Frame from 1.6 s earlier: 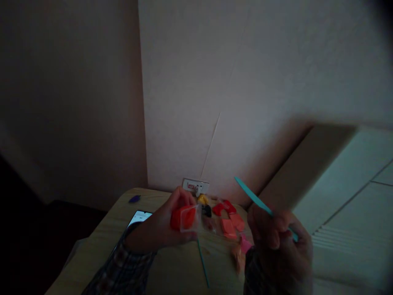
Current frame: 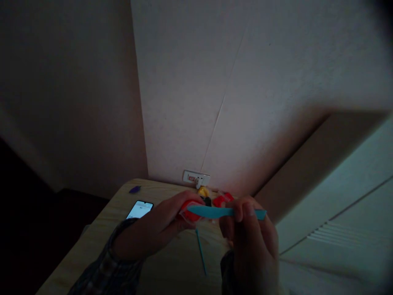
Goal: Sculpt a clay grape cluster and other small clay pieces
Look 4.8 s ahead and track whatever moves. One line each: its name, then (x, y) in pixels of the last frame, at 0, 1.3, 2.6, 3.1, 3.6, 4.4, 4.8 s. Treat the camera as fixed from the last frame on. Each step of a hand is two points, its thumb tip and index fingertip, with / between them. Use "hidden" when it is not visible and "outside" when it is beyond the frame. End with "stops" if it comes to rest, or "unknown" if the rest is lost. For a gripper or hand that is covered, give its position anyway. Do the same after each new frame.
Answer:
orange-red clay bag: (191, 211) (189, 220) (192, 238) (192, 237) (197, 239) (193, 200) (191, 204)
teal plastic clay knife: (227, 212) (241, 225) hidden hidden (243, 245) (223, 211) (218, 216)
left hand: (198, 219)/(204, 211) (195, 232)/(204, 219) (201, 257)/(203, 234) (205, 244)/(208, 238) (207, 237)/(208, 242) (193, 202)/(194, 195) (194, 203)/(193, 197)
right hand: (247, 202)/(236, 221) (263, 213)/(252, 240) unknown

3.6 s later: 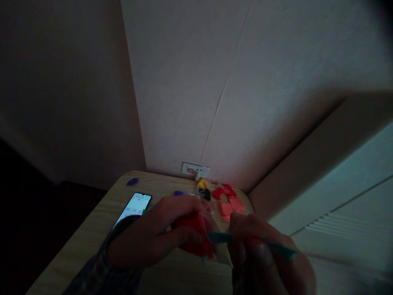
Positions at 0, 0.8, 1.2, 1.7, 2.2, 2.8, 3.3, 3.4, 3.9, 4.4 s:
orange-red clay bag: (193, 234) (189, 192) (186, 195) (192, 202) (193, 197) (189, 205) (189, 207) (186, 209) (187, 208) (198, 204)
teal plastic clay knife: (246, 243) (223, 203) (216, 209) (219, 213) (219, 211) (219, 218) (220, 219) (219, 221) (228, 226) (237, 220)
left hand: (204, 232)/(204, 236) (189, 193)/(190, 185) (190, 195)/(189, 188) (197, 202)/(193, 199) (195, 208)/(191, 182) (204, 240)/(197, 184) (205, 245)/(197, 194) (203, 244)/(195, 193) (202, 235)/(190, 193) (193, 219)/(193, 172)
right hand: (257, 233)/(240, 266) (232, 208)/(221, 211) (223, 209)/(217, 225) (221, 214)/(216, 232) (221, 214)/(221, 237) (220, 217)/(222, 246) (221, 220)/(228, 253) (222, 220)/(232, 254) (231, 224)/(241, 260) (246, 221)/(239, 220)

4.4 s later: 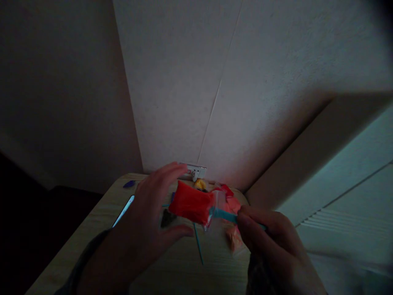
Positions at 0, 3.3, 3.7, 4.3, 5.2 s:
orange-red clay bag: (194, 204) (191, 230) (193, 238) (195, 232) (197, 221)
teal plastic clay knife: (232, 218) hidden hidden hidden (276, 230)
left hand: (190, 219)/(189, 172) (213, 243)/(217, 225) (214, 250)/(219, 231) (216, 253)/(216, 223) (202, 223)/(201, 218)

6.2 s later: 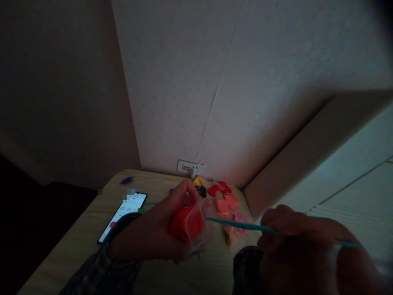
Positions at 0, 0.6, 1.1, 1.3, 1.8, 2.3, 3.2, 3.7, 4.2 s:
orange-red clay bag: (188, 224) (186, 221) (190, 227) (187, 225) (185, 226) (185, 223) (187, 218) (192, 214) (193, 213)
teal plastic clay knife: (270, 230) (216, 209) (214, 214) (213, 210) (209, 209) (203, 212) stops
thin teal sculpting stick: hidden (198, 244) (198, 244) (198, 243) (200, 237) stops
left hand: (203, 252)/(196, 213) (196, 231)/(196, 219) (189, 228)/(197, 221) (186, 229)/(195, 214) (183, 230)/(189, 219) (186, 232)/(190, 217) (185, 222)/(189, 211) (182, 215)/(186, 208) (184, 219)/(189, 207)
right hand: (320, 238)/(273, 231) (224, 200)/(218, 212) (221, 204)/(218, 213) (217, 204)/(216, 209) (214, 209)/(211, 209) (209, 213)/(205, 202) (198, 221)/(195, 221) (203, 214)/(202, 221) (202, 213)/(199, 217)

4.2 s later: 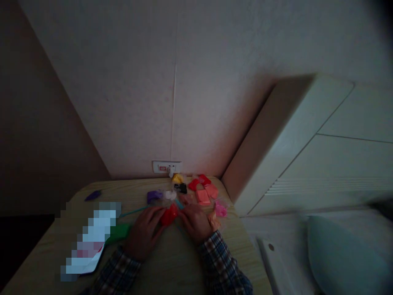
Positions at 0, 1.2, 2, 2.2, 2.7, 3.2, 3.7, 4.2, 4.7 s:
red clay bag: (194, 184) (195, 188) (161, 216) (163, 214) (165, 215) (168, 216) (166, 215) (164, 216) (162, 217)
left hand: (163, 223)/(167, 210) (155, 218)/(162, 208) (149, 213)/(149, 216) (150, 214)/(149, 216) (153, 218)/(150, 219) (155, 220)/(152, 222) (151, 216)/(150, 217) (149, 216)/(148, 218) (152, 214)/(150, 216)
right hand: (180, 213)/(179, 216) (195, 191)/(197, 187) (165, 222)/(161, 217) (164, 220)/(163, 211) (169, 219)/(165, 210) (170, 220)/(166, 210) (167, 220)/(163, 210) stops

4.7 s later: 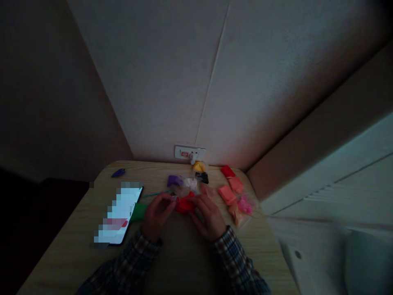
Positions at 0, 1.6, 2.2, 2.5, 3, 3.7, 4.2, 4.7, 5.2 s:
red clay bag: (185, 204) (218, 200) stops
green clay bag: (139, 212) (139, 212) (139, 212) (147, 212) (148, 219) (160, 226) (160, 227) (160, 237) (160, 237)
left hand: (176, 201)/(174, 203) (179, 206)/(183, 204) (144, 193)/(149, 190) (153, 215)/(155, 200) (147, 224)/(157, 216) (159, 210)/(160, 211) (157, 210)/(160, 212) (167, 204)/(165, 193) (172, 205)/(171, 197)
right hand: (191, 211)/(186, 201) (261, 201)/(262, 203) (252, 218)/(252, 225) (250, 217)/(251, 225) (248, 213)/(246, 222) (246, 213)/(245, 219) (251, 213)/(254, 212) (197, 200)/(192, 198) (184, 198)/(183, 199)

